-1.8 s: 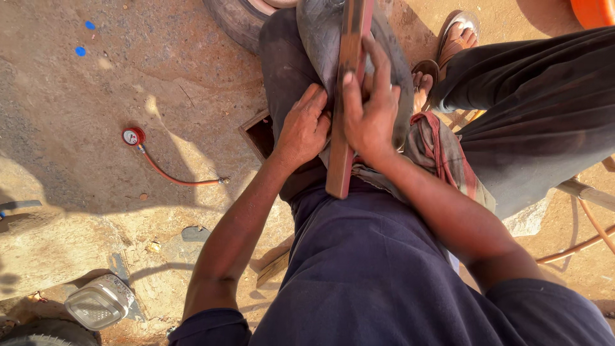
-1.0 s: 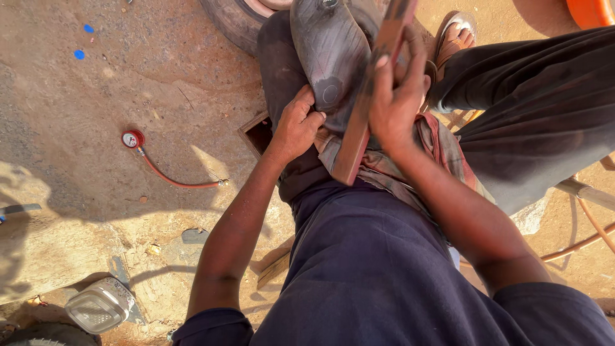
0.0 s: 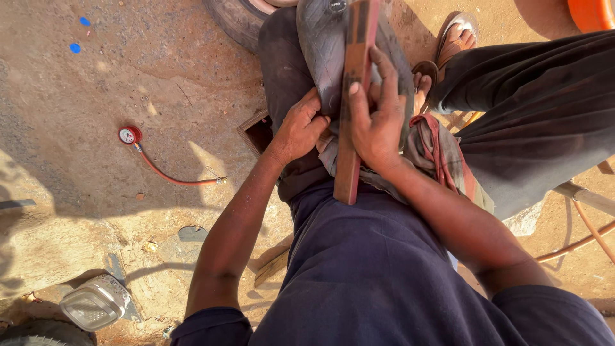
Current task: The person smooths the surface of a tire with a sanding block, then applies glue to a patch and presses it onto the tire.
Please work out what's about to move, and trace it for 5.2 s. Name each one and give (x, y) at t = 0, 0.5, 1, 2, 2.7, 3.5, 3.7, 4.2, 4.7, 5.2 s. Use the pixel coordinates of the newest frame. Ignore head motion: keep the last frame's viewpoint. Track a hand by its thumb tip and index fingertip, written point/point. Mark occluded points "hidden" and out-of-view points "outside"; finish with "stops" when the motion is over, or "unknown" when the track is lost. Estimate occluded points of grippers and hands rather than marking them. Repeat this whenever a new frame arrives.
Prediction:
long wooden sanding block: (356, 99) (353, 104) (352, 91) (336, 65) (379, 58) (359, 50) (370, 84) (365, 88) (351, 95) (344, 104)
left hand: (325, 118)/(335, 98) (326, 119)/(333, 105) (324, 118)/(330, 105) (321, 119)/(328, 91) (326, 115)/(323, 100) (323, 115)/(327, 100) (324, 113)/(322, 101) (322, 112)/(323, 102) stops
right hand: (373, 70)/(392, 41) (371, 62)/(392, 33) (365, 62)/(388, 32) (350, 46)/(370, 11) (391, 23)/outside outside (380, 54)/(403, 20) (375, 58)/(400, 29) (365, 67)/(387, 35) (362, 79)/(383, 45)

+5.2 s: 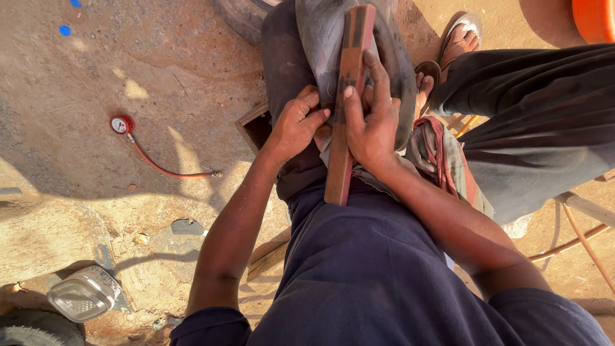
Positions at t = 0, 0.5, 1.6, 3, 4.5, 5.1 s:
long wooden sanding block: (349, 104) (347, 106) (383, 94) (338, 169) stops
grey rubber inner tube: (329, 58) (328, 57) (350, 51) stops
left hand: (327, 109)/(329, 105) (326, 107)/(337, 93) (294, 141)/(298, 134) (306, 135)/(299, 114) (345, 134)/(342, 110) (317, 152)/(313, 125)
right hand: (368, 79)/(391, 46) (360, 80)/(379, 49) (388, 105)/(390, 59) (354, 182)/(335, 150) (348, 176)/(338, 141) (350, 176)/(340, 142)

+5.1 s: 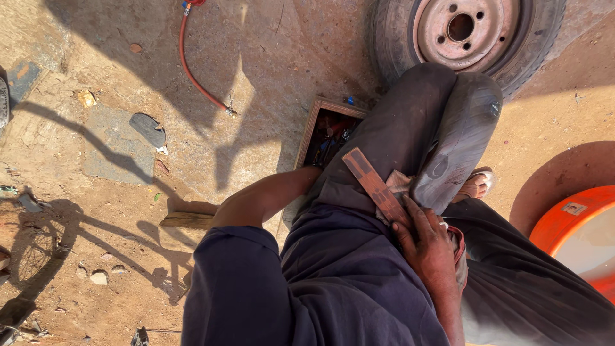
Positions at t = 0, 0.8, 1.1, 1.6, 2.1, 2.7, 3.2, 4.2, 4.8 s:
long wooden sanding block: (390, 211) (390, 206) (389, 206) (387, 203) (356, 212) (403, 208) (400, 209) (395, 202) (403, 205)
small round tan tin: hidden (339, 135) (292, 86) (281, 113) stops
left hand: (331, 172)/(346, 150) (344, 157)/(345, 111) (310, 104)/(291, 79) (313, 134)/(303, 128) (295, 179)/(292, 170) (331, 129)/(344, 138) (335, 131)/(344, 140) (325, 132)/(334, 143) (330, 133)/(339, 141)
right hand: (393, 226)/(407, 197) (395, 219)/(408, 191) (403, 218)/(415, 198) (418, 217)/(425, 199) (386, 220)/(390, 199) (424, 226)/(437, 207) (423, 225)/(436, 207) (421, 219)/(431, 202) (431, 228)/(440, 214)

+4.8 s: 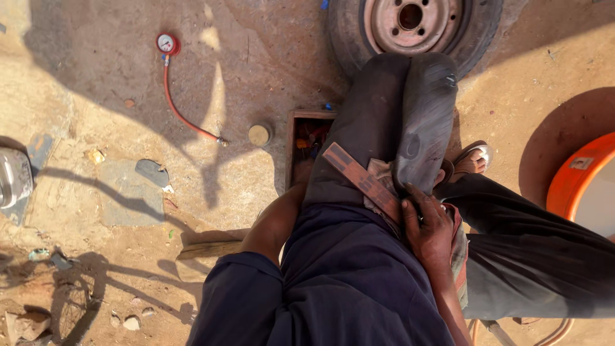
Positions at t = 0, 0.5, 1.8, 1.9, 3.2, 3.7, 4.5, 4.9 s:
long wooden sanding block: (372, 190) (357, 187) (372, 196) stops
red and yellow glue tube: hidden hidden (407, 166) (408, 170) (330, 149) (434, 152) (411, 141) (413, 141)
left hand: (299, 151)/(312, 156) (297, 150)/(309, 155) (385, 165)/(390, 146) (388, 166)/(393, 158) (309, 157)/(307, 148) (352, 126)/(351, 148) (342, 138)/(342, 159) (344, 137)/(343, 158)
right hand: (405, 203)/(409, 187) (389, 192)/(390, 178) (409, 174)/(398, 171) (410, 178)/(402, 173) (386, 182)/(392, 156) (432, 151)/(427, 147) (404, 138)/(406, 131) (410, 136)/(405, 138)

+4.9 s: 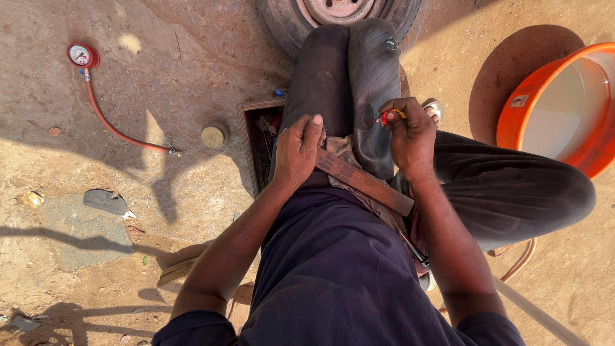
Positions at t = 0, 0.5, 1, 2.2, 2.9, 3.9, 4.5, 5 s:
red and yellow glue tube: (391, 115) (390, 115) (394, 118) (388, 119) (375, 128) (396, 116) (396, 122) (394, 110)
left hand: (319, 117)/(321, 139) (319, 117)/(320, 136) (317, 115)/(319, 134) (311, 113)/(314, 133) (312, 113)/(315, 132) (388, 113)/(386, 104) (387, 115)/(390, 111) (385, 113)/(376, 105)
right hand: (387, 110)/(383, 113) (383, 113)/(381, 108) (387, 116)/(386, 111) (377, 115)/(375, 117) (371, 127)/(369, 122) (394, 124)/(395, 94) (389, 126)/(390, 108) (387, 114)/(390, 107)

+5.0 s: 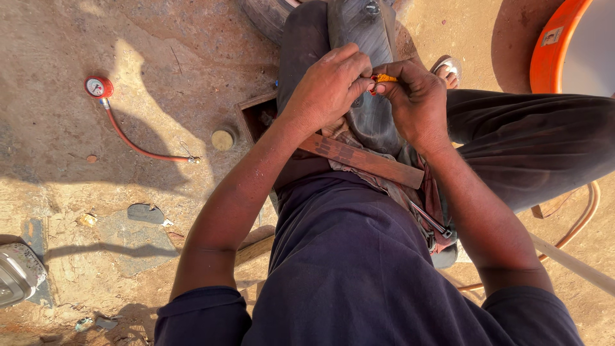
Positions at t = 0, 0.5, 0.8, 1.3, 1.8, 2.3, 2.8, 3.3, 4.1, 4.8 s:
red and yellow glue tube: (381, 79) (377, 77) (377, 83) (378, 83) (374, 89) (387, 96) (352, 95) (280, 141) (277, 134) (158, 84)
left hand: (373, 84)/(363, 78) (365, 84)/(359, 78) (366, 82)/(360, 77) (363, 82)/(357, 81) (287, 86)/(289, 78) (251, 151)/(254, 151) (289, 137)/(290, 134) (232, 149)/(237, 141) (249, 152)/(245, 137) (304, 141)/(304, 138)
right hand: (374, 85)/(376, 77) (368, 84)/(369, 74) (367, 89)/(368, 76) (370, 87)/(374, 79) (367, 92)/(374, 83) (374, 100)/(378, 94) (352, 95)/(355, 92) (276, 145)/(274, 133) (265, 137)/(271, 132) (302, 124)/(306, 107)

